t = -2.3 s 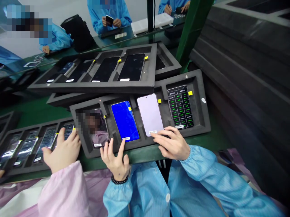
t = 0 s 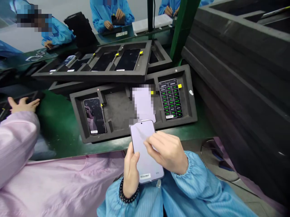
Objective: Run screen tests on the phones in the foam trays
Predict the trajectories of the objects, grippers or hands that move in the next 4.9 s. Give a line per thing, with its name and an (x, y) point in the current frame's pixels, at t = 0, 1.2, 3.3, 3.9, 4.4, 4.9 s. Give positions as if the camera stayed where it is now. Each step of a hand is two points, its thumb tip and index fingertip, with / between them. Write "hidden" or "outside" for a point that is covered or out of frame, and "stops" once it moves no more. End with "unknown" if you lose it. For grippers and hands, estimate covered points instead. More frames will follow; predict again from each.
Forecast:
smartphone with yellow tab: (146, 151) (147, 162) (152, 165) (112, 108) (120, 112) (118, 114)
left hand: (136, 148)/(136, 139) (134, 158)/(137, 147) unknown
right hand: (149, 138)/(152, 147) (162, 184)/(164, 190) (157, 130)/(149, 135) (174, 114)/(169, 117) (169, 117)/(164, 120) (169, 119)/(164, 122)

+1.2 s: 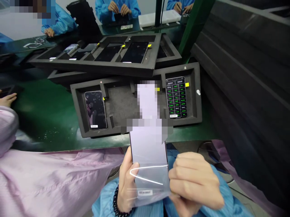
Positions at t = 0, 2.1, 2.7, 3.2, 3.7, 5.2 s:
smartphone with yellow tab: (149, 162) (155, 164) (114, 103) (123, 108) (120, 108) (120, 108)
smartphone with yellow tab: (148, 103) (148, 103) (148, 103) (148, 103) (148, 103) (160, 172)
right hand: (169, 187)/(170, 192) (162, 129)/(154, 134) (180, 114)/(174, 116) (175, 117)/(169, 119) (174, 118)/(168, 121) outside/(174, 193)

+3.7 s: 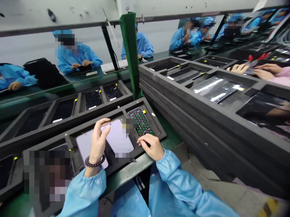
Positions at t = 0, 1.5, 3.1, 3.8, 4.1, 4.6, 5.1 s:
smartphone with yellow tab: (118, 139) (137, 205) (135, 197) (138, 193) (114, 160) (121, 135) (121, 134)
left hand: (109, 126)/(109, 123) (120, 196)/(123, 176) (123, 191)/(128, 166) (123, 190)/(129, 171) (107, 165)/(108, 150) (115, 137)/(114, 131) (93, 192)/(89, 176)
right hand: (141, 140)/(137, 144) outside (122, 152)/(119, 166) (121, 142)/(119, 160) (144, 131)/(140, 140) (148, 135)/(146, 142) (130, 158)/(123, 155)

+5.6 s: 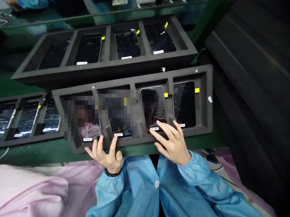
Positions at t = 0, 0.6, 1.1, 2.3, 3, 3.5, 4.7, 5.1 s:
left hand: (121, 153)/(116, 136) (120, 152)/(114, 135) (119, 152)/(114, 135) (118, 153)/(112, 136) (122, 146)/(120, 123) (127, 130)/(126, 116) (100, 115)/(69, 101) (90, 144)/(89, 130)
right hand: (156, 140)/(150, 131) (157, 139)/(151, 130) (158, 138)/(152, 129) (158, 139)/(153, 128) (172, 121)/(167, 111) (167, 119)/(163, 110) (172, 119)/(173, 108) (172, 119)/(172, 108)

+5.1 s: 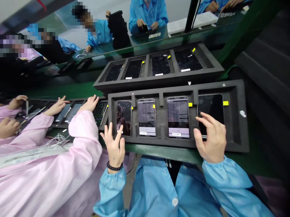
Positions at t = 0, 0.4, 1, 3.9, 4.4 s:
smartphone with yellow tab: (124, 118) (124, 118) (124, 118) (125, 118) (117, 121)
left hand: (122, 136)/(122, 125) (121, 127)/(116, 114) (125, 124)/(123, 113) (128, 122)/(115, 114) (116, 125)/(115, 117)

